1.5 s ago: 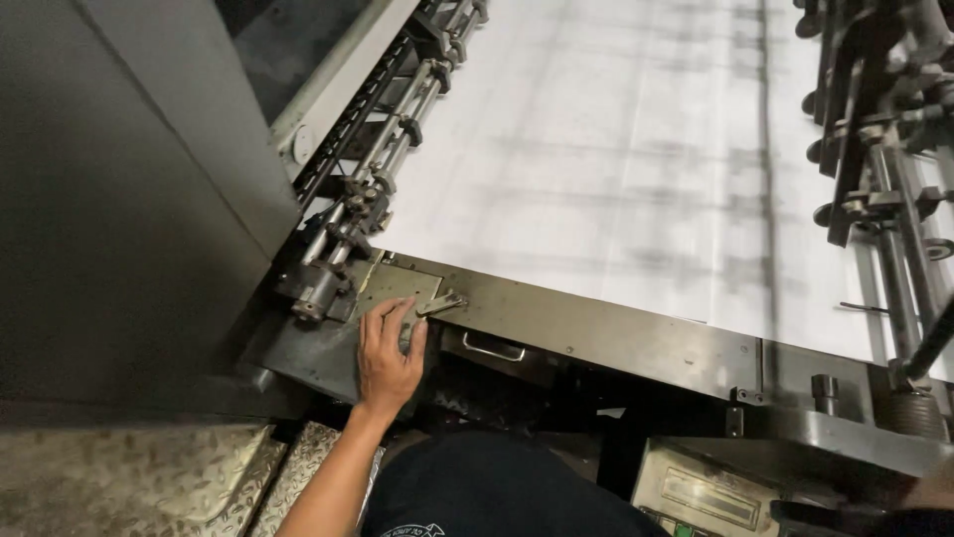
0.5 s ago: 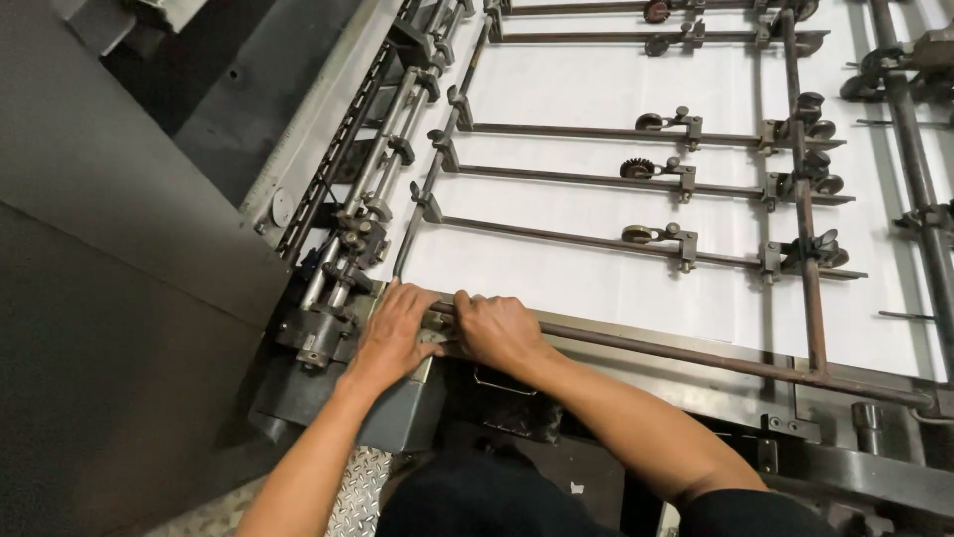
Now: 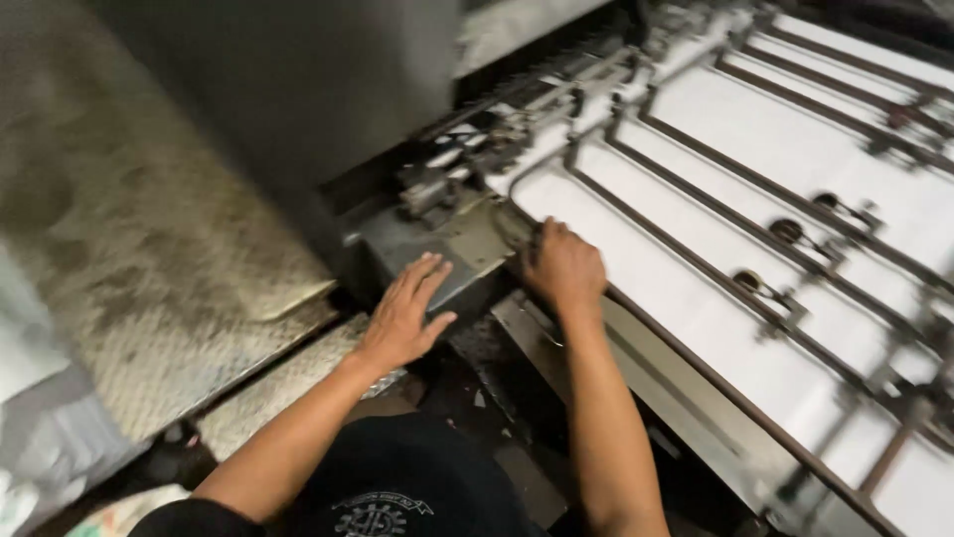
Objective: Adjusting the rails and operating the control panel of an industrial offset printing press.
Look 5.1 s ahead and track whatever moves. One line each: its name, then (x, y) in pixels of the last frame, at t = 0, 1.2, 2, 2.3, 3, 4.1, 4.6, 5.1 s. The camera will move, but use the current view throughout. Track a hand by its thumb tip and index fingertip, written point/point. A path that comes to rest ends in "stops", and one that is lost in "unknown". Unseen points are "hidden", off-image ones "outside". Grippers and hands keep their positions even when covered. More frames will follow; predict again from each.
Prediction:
left hand: (452, 316)/(448, 263) outside/(120, 526) outside outside outside outside outside outside
right hand: (524, 247)/(554, 228) (341, 404)/(338, 355) outside outside outside outside outside outside

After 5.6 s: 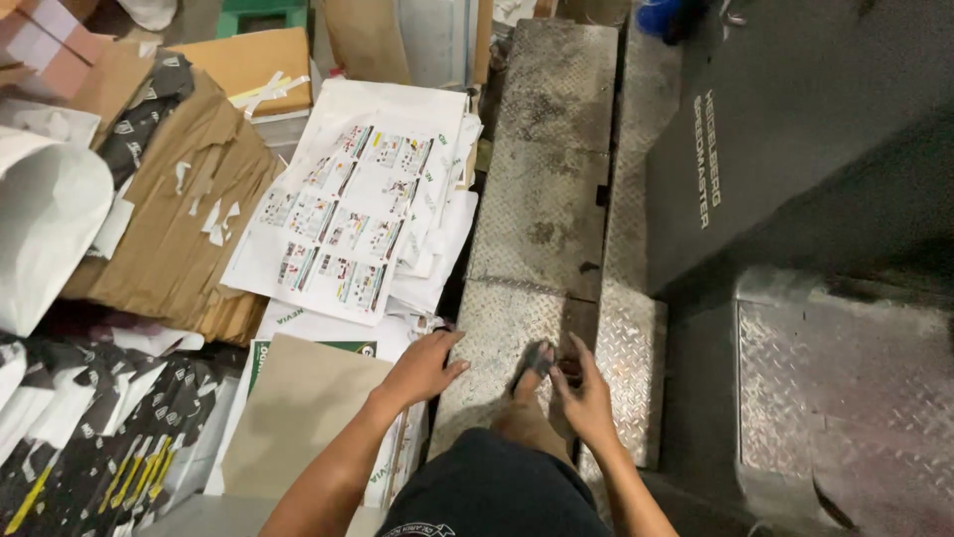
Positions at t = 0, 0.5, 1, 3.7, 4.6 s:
left hand: (465, 363)/(459, 332) (462, 274)/(446, 273) (473, 128)/(464, 137) outside outside
right hand: (552, 370)/(569, 334) (622, 101)/(632, 68) outside outside outside

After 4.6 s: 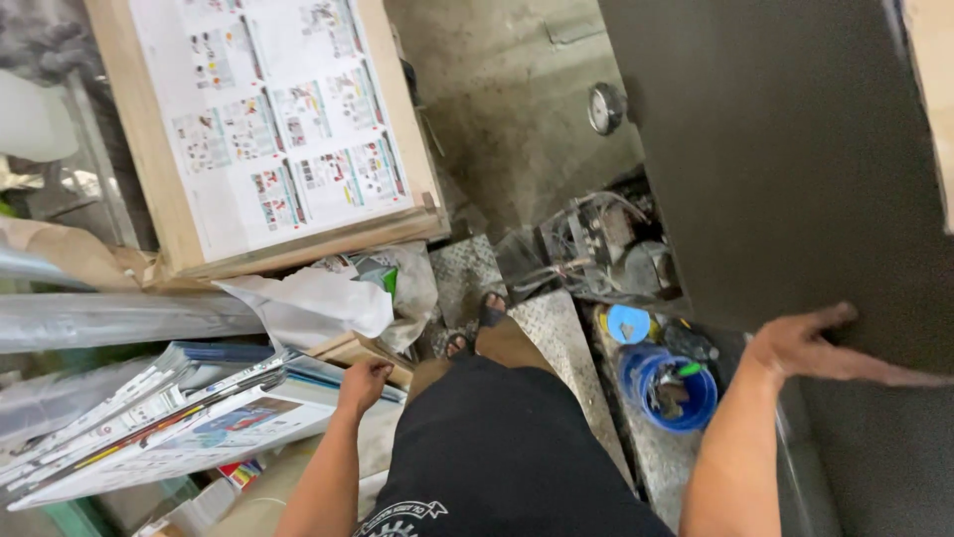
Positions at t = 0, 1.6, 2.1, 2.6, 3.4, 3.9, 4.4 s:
left hand: (390, 367)/(388, 364) (423, 347)/(417, 346) (418, 345)/(412, 339) (417, 352)/(409, 347) (412, 352)/(403, 352) unknown

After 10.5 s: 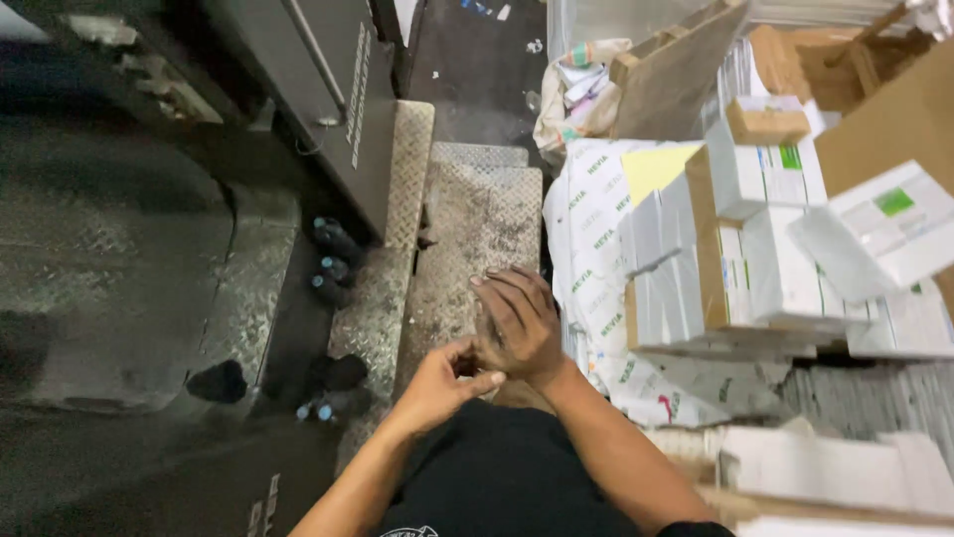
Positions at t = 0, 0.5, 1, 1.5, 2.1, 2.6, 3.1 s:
left hand: (502, 384)/(496, 365) (471, 106)/(476, 108) outside outside outside outside outside
right hand: (484, 305)/(478, 284) (528, 58)/(527, 16) outside outside outside outside outside

